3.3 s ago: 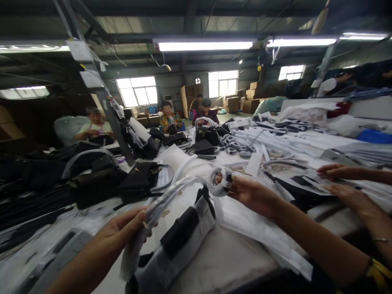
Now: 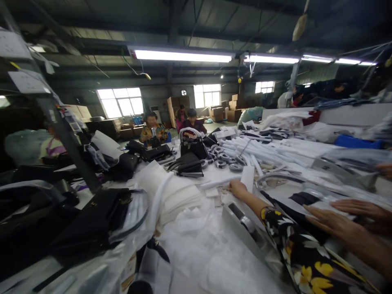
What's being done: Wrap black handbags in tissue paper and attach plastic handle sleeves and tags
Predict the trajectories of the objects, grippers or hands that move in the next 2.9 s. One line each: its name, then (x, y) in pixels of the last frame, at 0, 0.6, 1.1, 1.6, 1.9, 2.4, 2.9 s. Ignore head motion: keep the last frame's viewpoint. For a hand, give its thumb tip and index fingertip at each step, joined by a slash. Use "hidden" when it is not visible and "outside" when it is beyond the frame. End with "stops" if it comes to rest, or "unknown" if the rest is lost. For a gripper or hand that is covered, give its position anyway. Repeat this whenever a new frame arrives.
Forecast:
brown cardboard strip: hidden (229, 187) outside outside outside hidden hidden
right hand: (227, 187)/(229, 184) (237, 188)/(242, 189) outside unknown

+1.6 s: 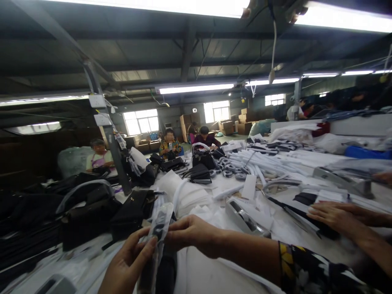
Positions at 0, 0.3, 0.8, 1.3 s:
black handbag with tissue wrap and plastic-sleeved strap: (164, 261) (162, 263) (166, 227) (178, 269)
brown cardboard strip: (153, 237) (148, 236) (140, 234) (148, 229)
right hand: (166, 239)/(160, 239) (161, 231)/(162, 241) (156, 237)/(162, 240) (176, 240)/(164, 243)

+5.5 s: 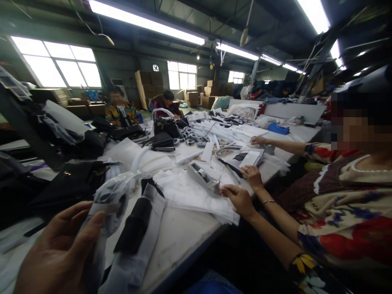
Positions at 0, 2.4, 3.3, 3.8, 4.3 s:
black handbag with tissue wrap and plastic-sleeved strap: hidden (133, 240) (136, 229) (123, 255) (130, 239)
brown hang tag with string: hidden hidden hidden (103, 216) (120, 212)
right hand: (222, 190)/(221, 192) (118, 214)/(114, 209) (128, 204)/(119, 205) (160, 196)/(153, 203) (159, 215)/(161, 215)

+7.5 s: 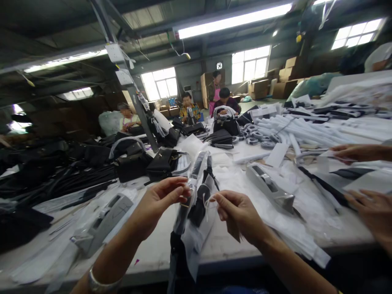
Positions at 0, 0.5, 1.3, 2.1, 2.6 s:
black handbag with tissue wrap and plastic-sleeved strap: (195, 212) (190, 217) (186, 222) (189, 206) (193, 210)
brown hang tag with string: (233, 227) (219, 231) (198, 236) (181, 213) hidden
left hand: (182, 187)/(185, 181) (189, 213)/(191, 210) (152, 218)/(155, 218) (176, 229)/(175, 213) (176, 228)/(176, 220)
right hand: (215, 195)/(211, 202) (190, 206)/(191, 220) (202, 228)/(197, 228) (184, 220)/(180, 198) (181, 225)/(170, 192)

